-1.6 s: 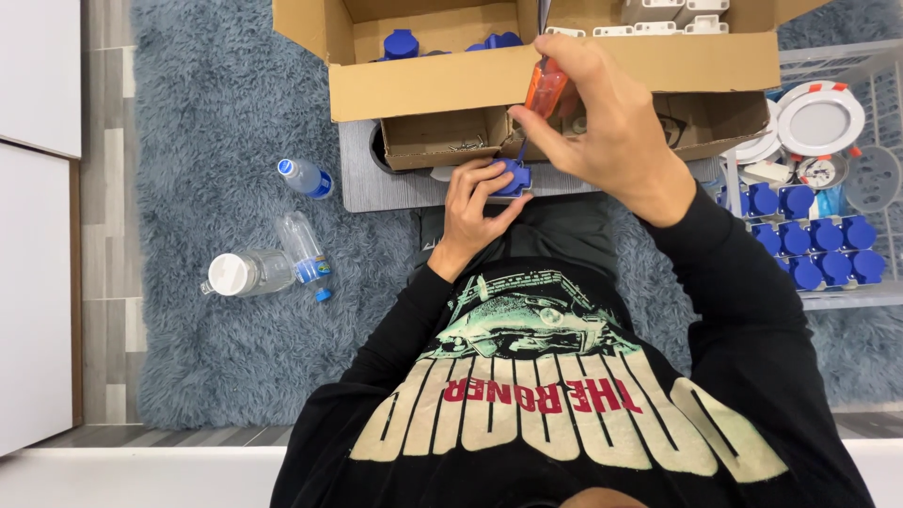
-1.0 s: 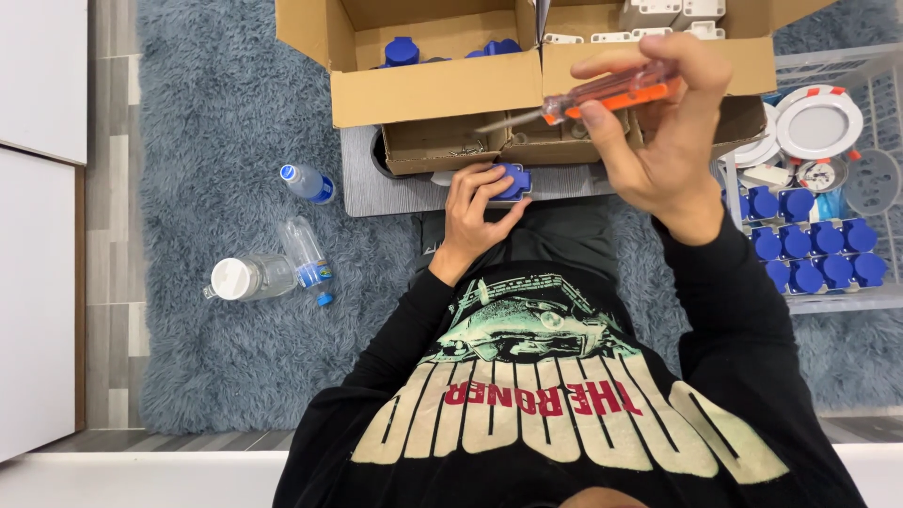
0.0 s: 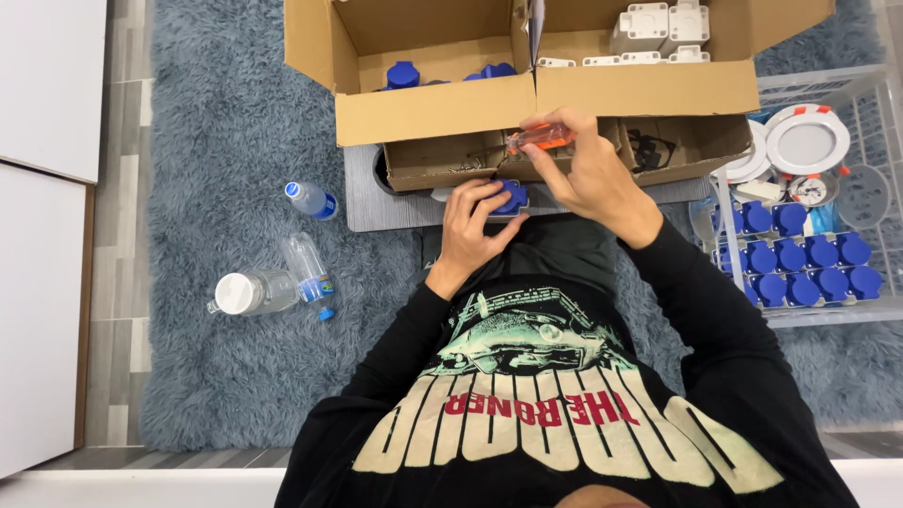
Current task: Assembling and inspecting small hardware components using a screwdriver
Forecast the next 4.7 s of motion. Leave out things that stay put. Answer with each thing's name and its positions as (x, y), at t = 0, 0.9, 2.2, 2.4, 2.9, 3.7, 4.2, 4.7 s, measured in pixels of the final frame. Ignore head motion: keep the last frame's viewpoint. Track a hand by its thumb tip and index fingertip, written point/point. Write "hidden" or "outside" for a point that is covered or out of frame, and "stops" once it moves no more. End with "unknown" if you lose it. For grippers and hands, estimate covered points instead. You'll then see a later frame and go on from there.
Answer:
orange-handled screwdriver: (536, 138) (580, 133) (614, 143) (614, 145) (627, 136) (569, 160) (561, 159) (559, 160)
small metal screw: hidden hidden (447, 139) (447, 141) (460, 162) hidden hidden hidden
left hand: (523, 213)/(509, 194) (486, 174)/(474, 151) (441, 149)/(440, 141) (433, 146)/(434, 138) (453, 166)/(449, 162) (533, 224)/(524, 193) (525, 210)/(523, 195) (525, 212)/(523, 195)
right hand: (519, 148)/(543, 119) (579, 139)/(621, 110) (649, 149)/(706, 131) (651, 153)/(704, 133) (653, 137)/(710, 99) (563, 160)/(568, 143) (557, 171)/(574, 118) (542, 181)/(570, 117)

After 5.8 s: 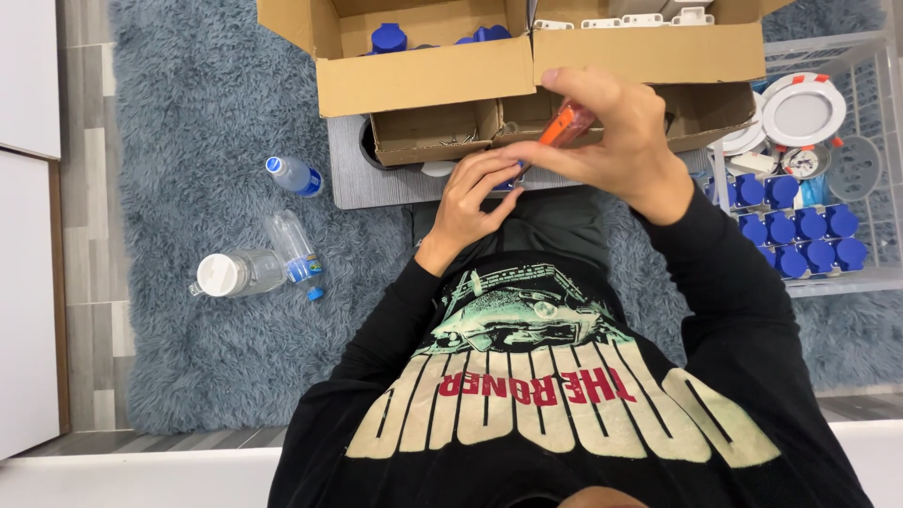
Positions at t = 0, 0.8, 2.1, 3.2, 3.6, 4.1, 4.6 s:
orange-handled screwdriver: (560, 130) (551, 129) (535, 137) (540, 125) stops
right hand: (505, 154)/(552, 80) (513, 147)/(538, 86) (516, 148)/(504, 100) (556, 143)/(508, 84) (517, 156)/(508, 104) (503, 165)/(509, 96) (523, 157)/(521, 97)

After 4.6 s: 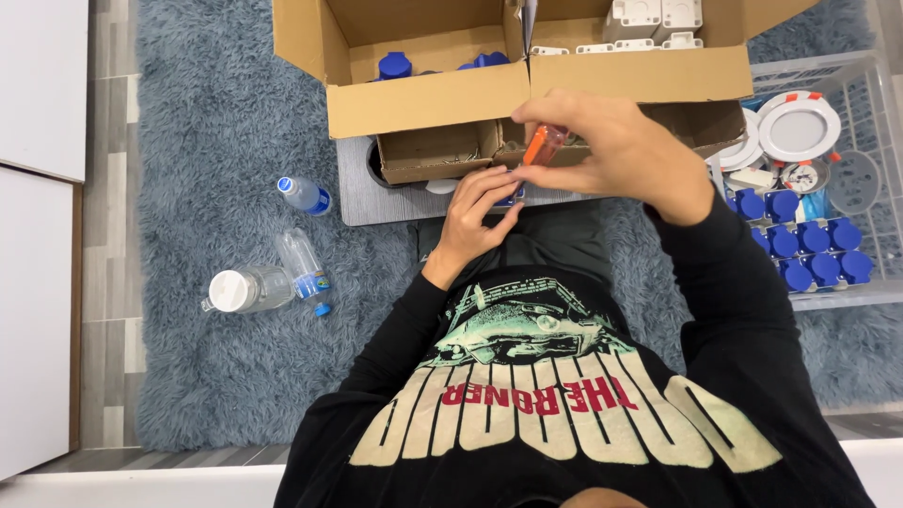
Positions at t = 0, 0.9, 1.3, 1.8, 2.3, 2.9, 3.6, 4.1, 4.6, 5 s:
orange-handled screwdriver: (538, 148) (534, 151) (542, 145) (588, 152) (516, 223) (377, 202) (410, 135) (420, 138) (412, 138) (349, 136)
left hand: (520, 201)/(517, 185) (522, 202)/(516, 187) (521, 203)/(515, 188) (522, 205)/(518, 184) (525, 253)/(508, 205) (414, 209)/(318, 179) (438, 138)/(403, 108) (438, 146)/(408, 114) (436, 143)/(396, 107) (379, 134)/(295, 126)
right hand: (521, 173)/(518, 117) (539, 174)/(517, 123) (515, 165)/(550, 115) (553, 172)/(600, 103) (502, 236)/(502, 199) (635, 374)/(630, 361) (652, 455)/(756, 433) (540, 242)/(548, 198) (530, 228)/(527, 195) (520, 197)/(520, 175)

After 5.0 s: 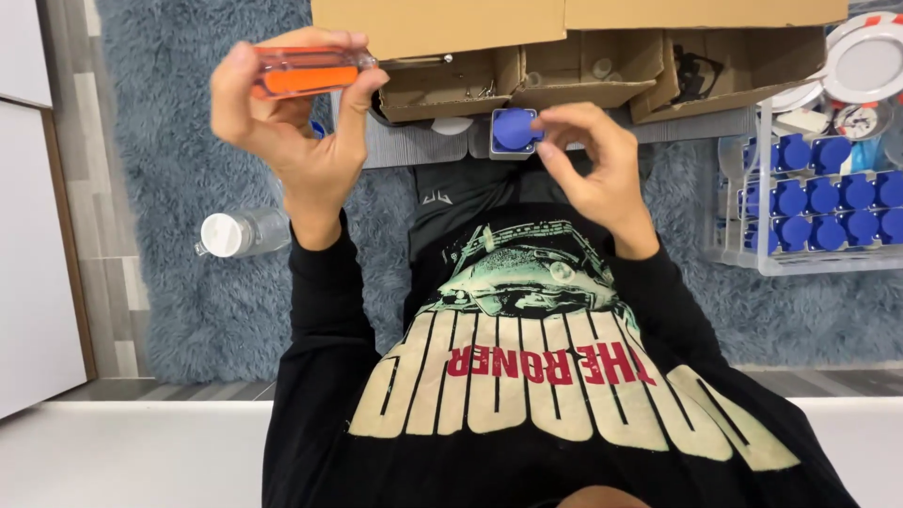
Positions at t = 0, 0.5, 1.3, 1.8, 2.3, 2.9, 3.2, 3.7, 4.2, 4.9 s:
orange-handled screwdriver: (332, 71) (367, 115) (391, 121) (401, 117) (427, 106) (481, 105) (488, 134) (488, 130) (496, 131) (502, 125)
small metal screw: (447, 58) (505, 86) (559, 112) (559, 116) hidden hidden hidden hidden hidden hidden
left hand: (371, 66)/(255, 57) (421, 122)/(270, 99) (429, 128)/(270, 110) (443, 125)/(292, 97) (470, 131)/(375, 59) (507, 127)/(479, 63) (514, 154)/(496, 106) (499, 151)/(510, 98) (510, 157)/(528, 90) (504, 146)/(535, 85)
right hand: (540, 144)/(542, 118) (510, 104)/(511, 93) (566, 116)/(574, 111) (562, 121)/(574, 116) (549, 134)/(544, 124) (519, 153)/(518, 148) stops

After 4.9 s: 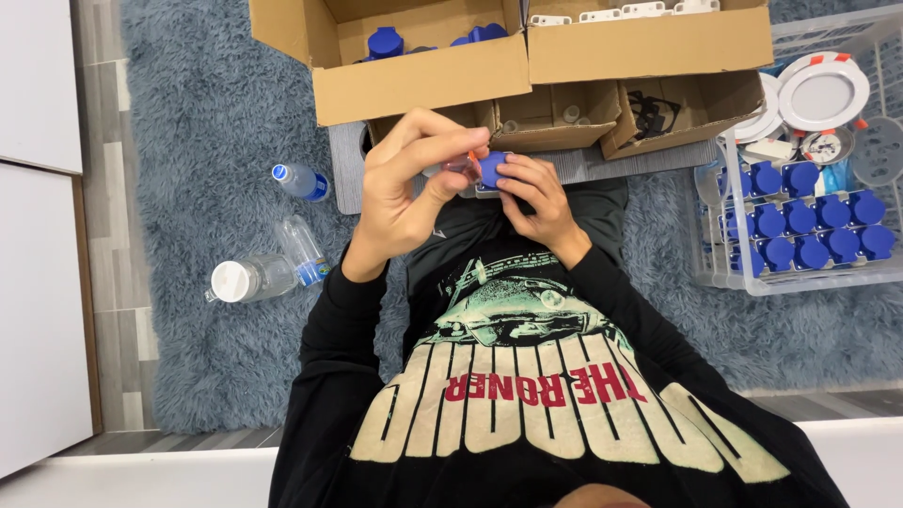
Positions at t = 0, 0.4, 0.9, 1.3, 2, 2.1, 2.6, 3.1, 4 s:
left hand: (467, 182)/(489, 131) (473, 191)/(489, 147) (475, 192)/(498, 143) (450, 164)/(497, 140) (481, 178)/(491, 135) (462, 168)/(488, 130) (462, 171)/(495, 131) (467, 163)/(496, 123) (461, 163)/(499, 129)

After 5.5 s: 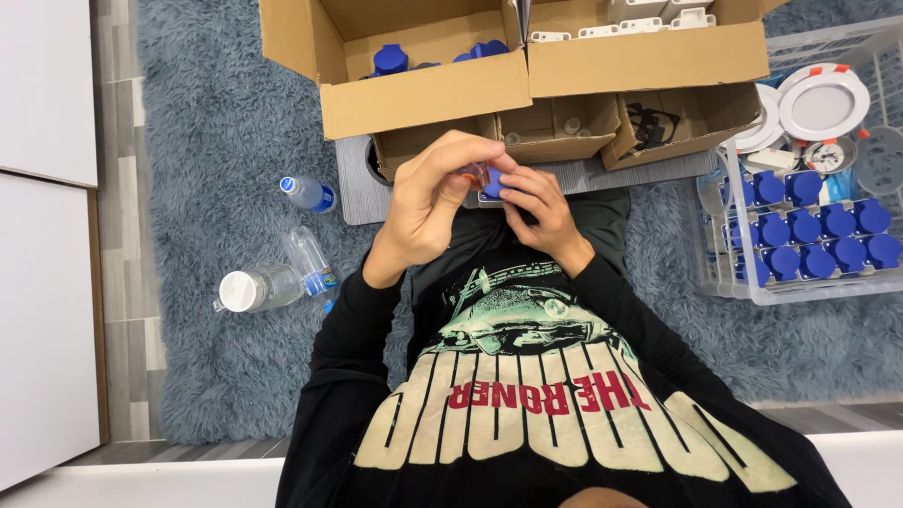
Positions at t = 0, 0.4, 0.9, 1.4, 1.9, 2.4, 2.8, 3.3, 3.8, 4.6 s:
orange-handled screwdriver: (476, 176) (475, 177) (483, 179) (474, 166) (479, 175) (486, 175) (480, 180) (445, 167) (362, 142) (397, 130)
left hand: (467, 174)/(506, 146) (477, 176)/(505, 142) (484, 182)/(509, 141) (473, 171)/(498, 132) (501, 186)/(500, 136) (503, 190)/(503, 136) (487, 189)/(499, 138) (463, 185)/(441, 116) (385, 145)/(316, 120) (414, 134)/(378, 112)

